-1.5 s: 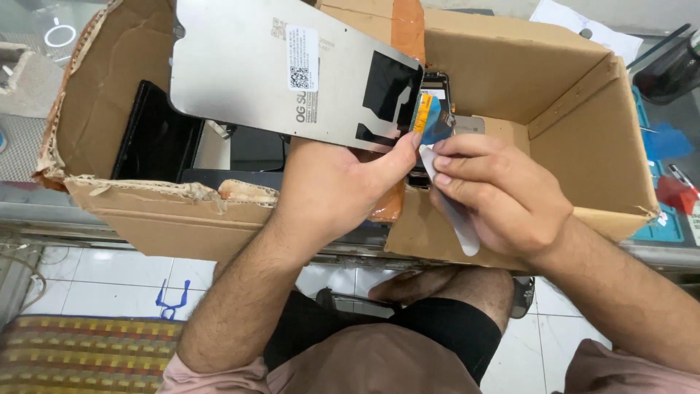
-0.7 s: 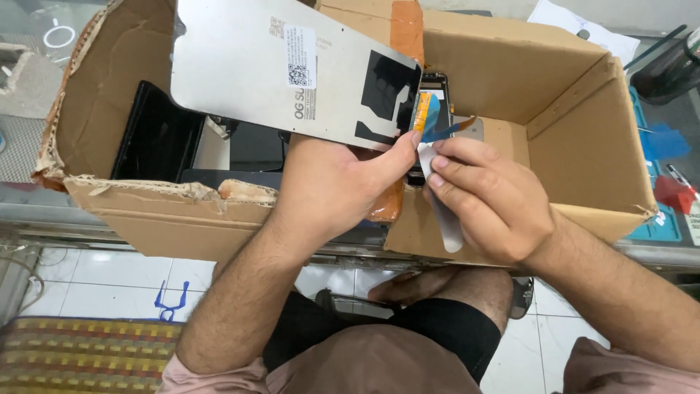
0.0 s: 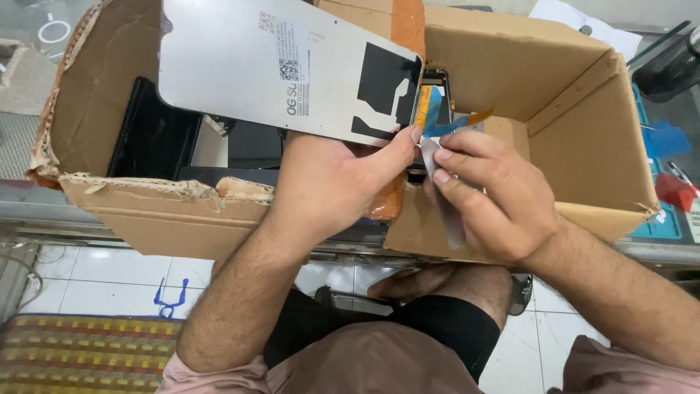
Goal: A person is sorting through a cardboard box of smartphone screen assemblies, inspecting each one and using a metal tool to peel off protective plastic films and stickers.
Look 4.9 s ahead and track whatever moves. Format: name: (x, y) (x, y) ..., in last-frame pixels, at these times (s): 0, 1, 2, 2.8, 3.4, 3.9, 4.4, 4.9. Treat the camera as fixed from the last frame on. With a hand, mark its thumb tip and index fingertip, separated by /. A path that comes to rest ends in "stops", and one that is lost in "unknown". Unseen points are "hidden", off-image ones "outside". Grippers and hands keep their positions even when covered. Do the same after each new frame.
silver phone screen with QR label and black patch: (290, 66) (290, 68) (280, 66) (285, 49) (318, 46) (410, 33) outside outside
flat metal pry tool: (443, 195) (457, 190) outside outside (679, 139) stops
blue protective film strip: (436, 116) (442, 111) outside hidden hidden hidden hidden hidden
left hand: (415, 125)/(417, 107) (422, 127)/(411, 106) (409, 125)/(408, 156) (398, 116)/(405, 137) (392, 129)/(398, 146) (432, 117)/(428, 134) (402, 100)/(409, 55) (398, 95)/(411, 54)
right hand: (434, 177)/(442, 173) (441, 150)/(462, 162) outside outside (697, 82)/outside (512, 85)/(498, 53) (436, 137)/(477, 71) (435, 131)/(450, 117)

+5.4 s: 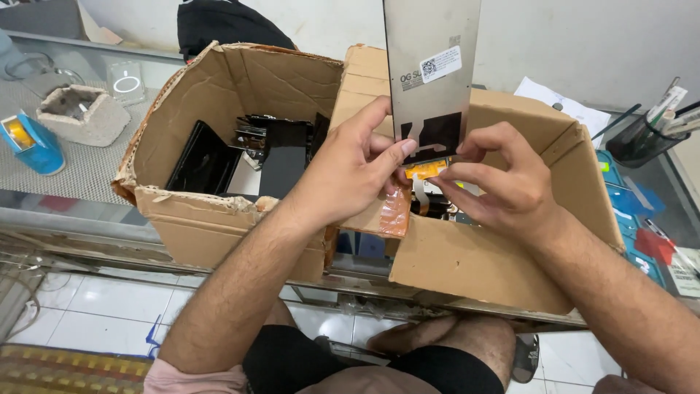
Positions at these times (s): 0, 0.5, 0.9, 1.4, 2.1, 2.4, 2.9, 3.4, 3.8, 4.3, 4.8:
silver phone screen with QR label and black patch: (431, 68) (432, 70) (436, 73) (435, 77) (429, 75) (432, 77) (443, 84) (446, 90) (443, 93) (442, 93) (467, 82)
left hand: (414, 145)/(423, 121) (412, 146)/(419, 118) (413, 148)/(421, 122) (413, 150)/(419, 127) (413, 150)/(415, 124) (417, 155)/(410, 129) (417, 158)/(428, 117) (417, 164)/(424, 138) (415, 163)/(430, 130) (417, 171)/(424, 131) (391, 167)/(385, 102)
right hand: (433, 174)/(446, 168) (427, 173)/(430, 167) (428, 174)/(429, 164) (431, 175)/(425, 170) (436, 171)/(446, 167) (434, 172)/(452, 163) (435, 169)/(450, 158) (437, 171)/(449, 163) (434, 176)/(448, 138) (437, 169)/(430, 141) (452, 155)/(452, 123)

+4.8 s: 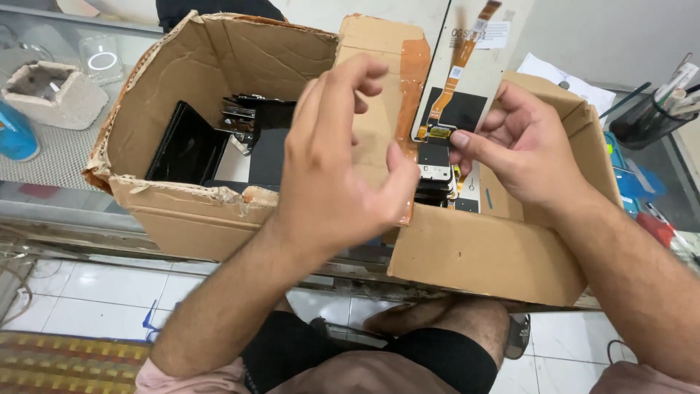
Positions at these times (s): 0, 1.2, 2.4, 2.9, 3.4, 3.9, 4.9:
silver phone screen with QR label and black patch: (472, 57) (476, 59) (508, 141) (478, 183) (479, 178) (471, 184) (469, 181)
left hand: (389, 153)/(383, 78) (386, 86)/(379, 111) (347, 152)/(328, 130) (317, 138)/(311, 153) (318, 136)/(309, 158) (319, 138)/(310, 159) (188, 107)/(186, 103)
right hand: (454, 138)/(454, 103) (461, 130)/(474, 97) (535, 170)/(527, 164) (496, 191)/(493, 200) (502, 190)/(500, 185) (471, 191)/(499, 202) (497, 217)/(468, 208)

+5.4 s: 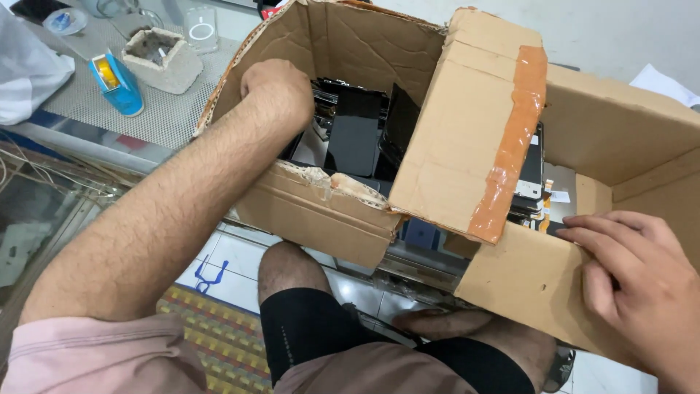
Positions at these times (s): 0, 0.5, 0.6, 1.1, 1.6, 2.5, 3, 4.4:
silver phone screen with OG SUPER print and orange flex cable: (291, 144) (279, 99) (287, 58) (630, 99) (651, 189) (650, 170) (634, 115) (628, 172)
left hand: (292, 108)/(286, 103) (268, 60)/(272, 43) (282, 14)/(263, 13) (537, 69)/(547, 30) (579, 236)/(566, 242) (559, 207)/(567, 212) (549, 173)/(525, 192) (410, 133)/(383, 145)
right hand: (602, 247)/(564, 235) (604, 246)/(568, 229) (602, 248)/(569, 228) (678, 241)/(647, 198) (647, 213)/(651, 167) (619, 187)/(652, 136) (566, 222)/(553, 209) (645, 195)/(646, 177)

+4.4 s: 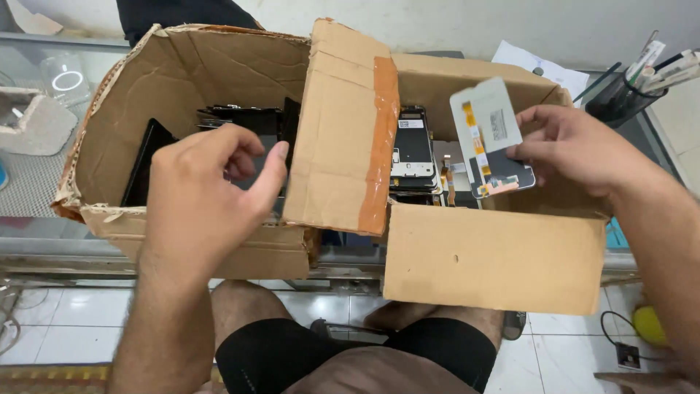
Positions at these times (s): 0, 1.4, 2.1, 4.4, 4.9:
silver phone screen with OG SUPER print and orange flex cable: (491, 137) (459, 177) stops
gray phone screen with long orange flex cable: (257, 125) (257, 125) (264, 160) (276, 43) (367, 60)
left hand: (282, 148)/(259, 165) (236, 141)/(235, 141) (279, 143)/(254, 105) (277, 19)/(282, 14) outside/(387, 29)
right hand: (510, 152)/(508, 137) (467, 167)/(469, 148) (474, 205)/(468, 200) (467, 200)/(469, 185) (405, 94)/(397, 115)

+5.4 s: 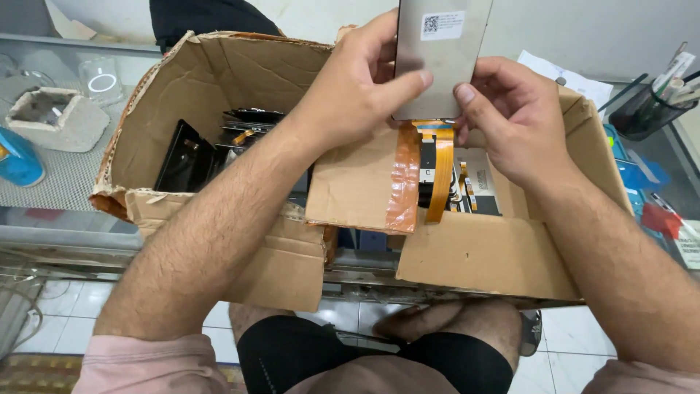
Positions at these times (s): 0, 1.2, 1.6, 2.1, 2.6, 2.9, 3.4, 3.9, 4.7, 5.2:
gray phone screen with long orange flex cable: (437, 53) (447, 65) (450, 65) (429, 54) (422, 50) (429, 55) (434, 63) (435, 60) (475, 65) (463, 64)
flat metal pry tool: (642, 165) (642, 165) (642, 165) (642, 165) (645, 166) (639, 166) (638, 160) (680, 164) (524, 160) (558, 164)
left hand: (424, 75)/(432, 45) (430, 83)/(435, 64) (432, 84)/(443, 55) (412, 69)/(423, 47) (406, 69)/(417, 40) (414, 76)/(416, 56) (420, 79)/(420, 82) (420, 76)/(432, 71) (450, 96)/(465, 112) (445, 92)/(410, 118)
right hand: (458, 89)/(452, 78) (473, 81)/(465, 95) (476, 83)/(470, 98) outside (657, 171)/(672, 166) (642, 173)/(649, 169) (640, 173)/(644, 175) (673, 167)/(678, 159) (487, 158)/(500, 132) (523, 152)/(532, 141)

